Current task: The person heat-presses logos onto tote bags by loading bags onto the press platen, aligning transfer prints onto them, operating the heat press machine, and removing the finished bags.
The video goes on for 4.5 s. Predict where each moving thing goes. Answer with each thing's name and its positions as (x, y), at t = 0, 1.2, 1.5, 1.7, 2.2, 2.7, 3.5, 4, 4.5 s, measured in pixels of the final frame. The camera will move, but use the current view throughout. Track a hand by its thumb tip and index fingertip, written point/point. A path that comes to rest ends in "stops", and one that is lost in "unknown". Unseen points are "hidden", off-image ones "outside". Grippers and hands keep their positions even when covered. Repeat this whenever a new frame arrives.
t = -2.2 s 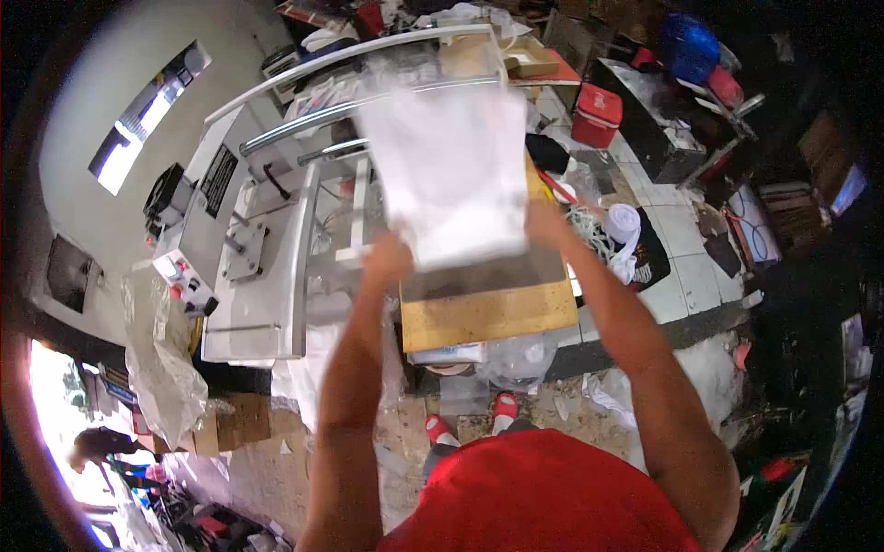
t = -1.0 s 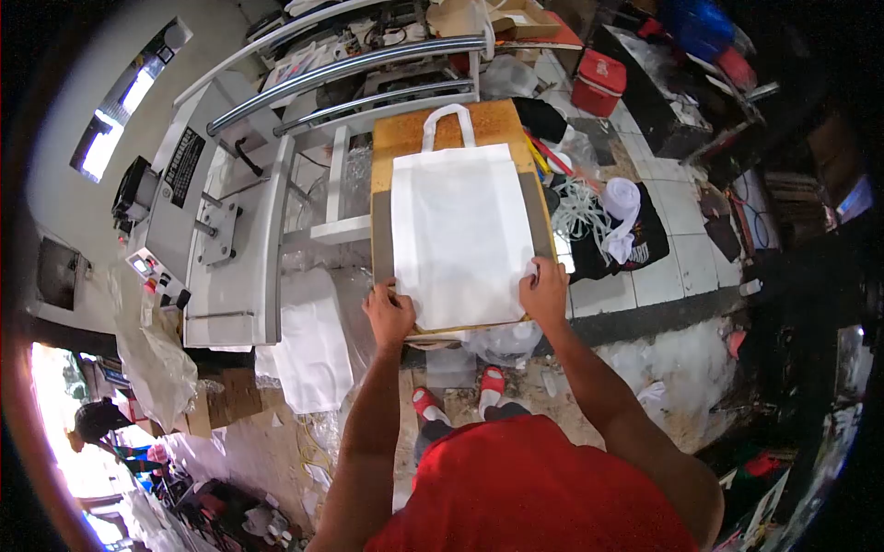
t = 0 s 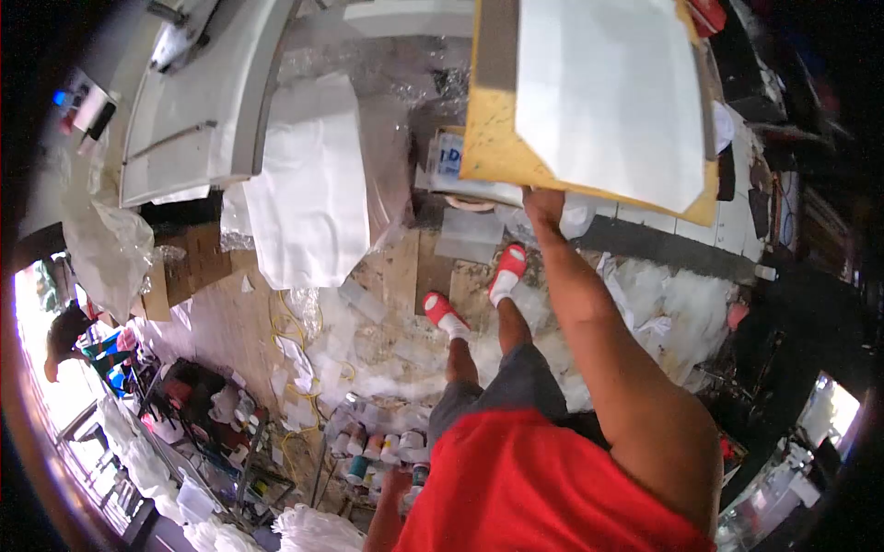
DepED logo transfer sheet: hidden (601, 141) (607, 44) (632, 41) (616, 44) stops
left hand: (409, 473)/(407, 473) (388, 277)/(384, 253) (530, 71)/(534, 31) (585, 58)/(586, 17) (590, 75)/(589, 37) (593, 75)/(591, 40) (590, 72)/(587, 40) (593, 75)/(589, 43) (543, 72)/(523, 18)
right hand: (521, 176)/(542, 164) (704, 115)/(700, 106) (696, 60)/(701, 60) (705, 87)/(722, 76) (680, 105)/(690, 87) (681, 106)/(691, 87) (681, 105)/(688, 87) (681, 106)/(690, 87) (682, 103)/(707, 81)

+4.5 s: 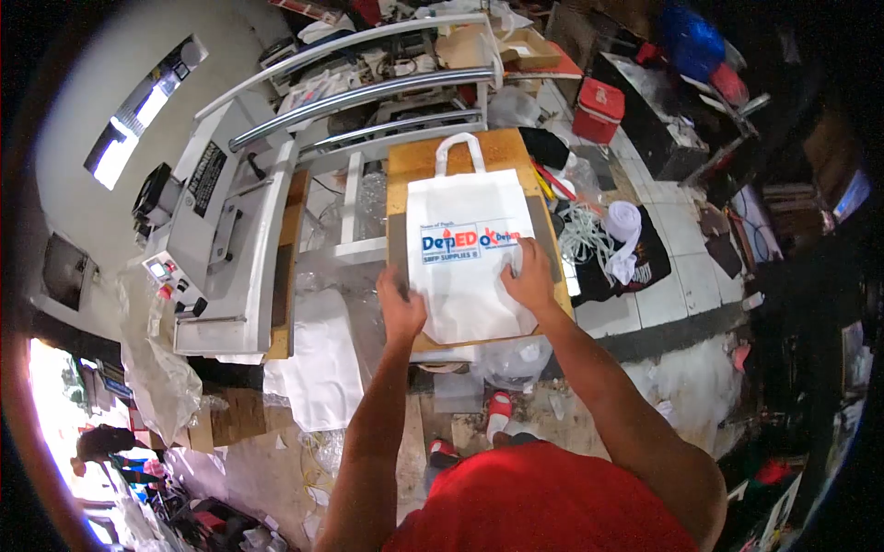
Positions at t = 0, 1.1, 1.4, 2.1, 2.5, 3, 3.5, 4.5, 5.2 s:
sliding heat press head: (221, 241) (226, 259) (275, 245) (429, 218) (462, 210) stops
white tote bag: (320, 364) (320, 364) (320, 364) (320, 364) (320, 364) (336, 375) (328, 378) (188, 386) (246, 297)
left hand: (410, 292)/(393, 268) (390, 528)/(390, 525) (365, 515)/(365, 512) (344, 459)/(346, 455) (291, 409)/(284, 403) (308, 387)/(289, 380) (290, 386)/(283, 382) (114, 366)/(104, 346) (208, 321)/(206, 308)
right hand: (509, 262)/(521, 235) (183, 321)/(189, 309) (213, 320)/(234, 304) (364, 281)/(392, 281) (412, 266)/(439, 272) (442, 260)/(461, 269) (415, 372)/(437, 364) (161, 393)/(160, 371) (256, 303)/(256, 289)

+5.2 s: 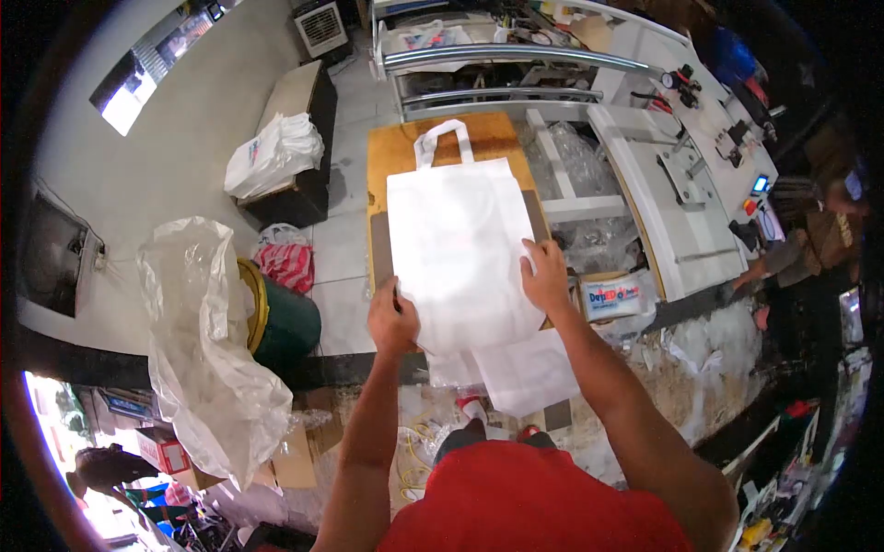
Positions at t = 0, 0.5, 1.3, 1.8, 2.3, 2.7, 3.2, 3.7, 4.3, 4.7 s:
left hand: (402, 295)/(397, 274) (402, 297)/(402, 278) (402, 292)/(396, 275) (408, 439)/(401, 443) (487, 477)/(478, 481) (491, 483)/(481, 487) (492, 495)/(483, 498) (500, 496)/(490, 498) (497, 476)/(487, 475) (498, 458)/(492, 450)
right hand: (524, 257)/(525, 239) (523, 265)/(523, 248) (527, 262)/(529, 245) (613, 350)/(617, 345) (601, 297)/(596, 281) (590, 300)/(600, 287) (597, 305)/(609, 288) (602, 294)/(599, 278) (616, 284)/(616, 284) (618, 287)/(617, 283)

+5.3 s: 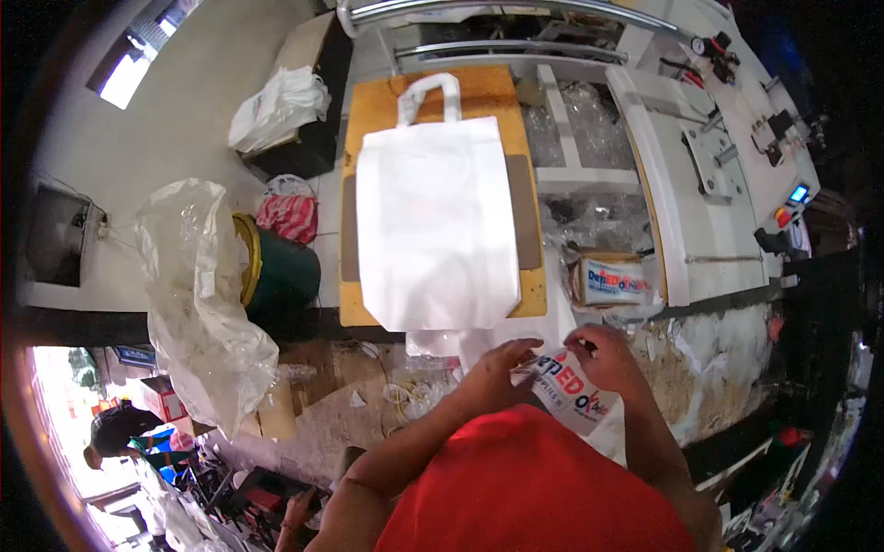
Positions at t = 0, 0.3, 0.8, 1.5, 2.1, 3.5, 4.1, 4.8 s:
sliding heat press head: (711, 168) (711, 168) (711, 168) (711, 168) (711, 168) (711, 168) (711, 168) (727, 158)
DepED logo transfer sheet: (569, 391) (449, 256) (418, 216) (422, 215) stops
left hand: (532, 366)/(535, 345) (395, 247)/(388, 230) (383, 240)/(374, 222) (382, 244)/(376, 228) (378, 242)/(371, 227) (381, 243)/(375, 223) (380, 242)/(373, 222) (358, 416)/(353, 409)
right hand: (574, 341)/(571, 335) (533, 245)/(545, 215) (467, 238)/(476, 214) (465, 234)/(473, 214) (466, 236)/(472, 215) (468, 236)/(478, 213) (465, 235)/(478, 209) (761, 239)/(777, 235)

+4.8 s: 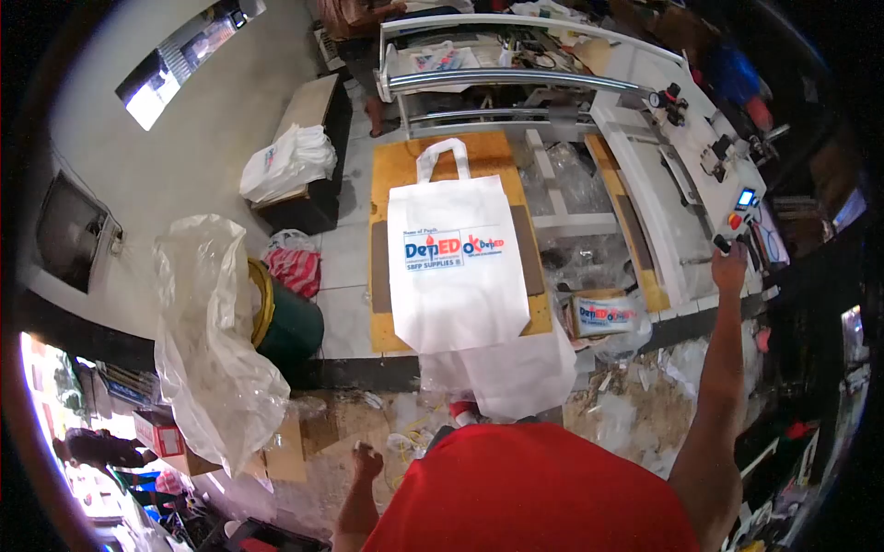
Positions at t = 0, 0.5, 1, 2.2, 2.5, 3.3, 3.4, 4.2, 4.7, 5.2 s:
sliding heat press head: (687, 186) (672, 191) (577, 207) (429, 211) stops
white tote bag: (514, 373) (514, 373) (514, 373) (514, 373) (524, 370) (597, 408) (619, 419) (734, 148) (690, 232) (694, 230)
left hand: (375, 451)/(370, 445) (400, 443)/(398, 445) (423, 435)/(419, 434) (472, 506)/(466, 505) (499, 529)/(502, 533) (556, 493)/(554, 485) (573, 467)/(562, 458) (697, 219)/(688, 210) (660, 269)/(656, 249) (681, 265)/(676, 242)
right hand: (722, 243)/(736, 236) (702, 243)/(711, 242) (586, 261)/(597, 258) (587, 333)/(592, 324) (546, 361)/(574, 339) (627, 393)/(617, 382) (649, 400)/(639, 387) (755, 210)/(753, 200) (718, 257)/(718, 249) (721, 247)/(721, 236)

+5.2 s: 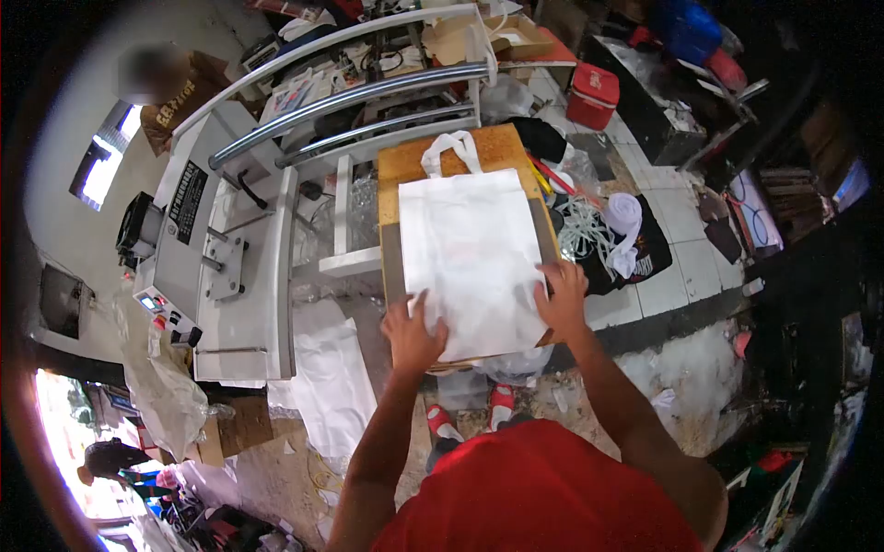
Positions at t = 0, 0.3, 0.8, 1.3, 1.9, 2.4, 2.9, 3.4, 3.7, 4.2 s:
DepED logo transfer sheet: hidden hidden hidden hidden hidden hidden (424, 343) (421, 345) (442, 443) (469, 278)
left hand: (440, 317)/(427, 287) (488, 322)/(470, 276) (490, 322)/(468, 268) (432, 298)/(418, 275) (425, 302)/(411, 279) (402, 445)/(400, 438) (435, 543)/(436, 539) (405, 512)/(405, 509) (405, 444)/(396, 430) (417, 275)/(409, 261)
right hand: (537, 281)/(536, 264) (464, 247)/(454, 226) (456, 217)/(455, 182) (527, 295)/(529, 272) (527, 293)/(530, 268) (539, 354)/(540, 353) (437, 332)/(438, 325) (436, 337)/(437, 332) (444, 425)/(440, 420) (527, 253)/(538, 227)

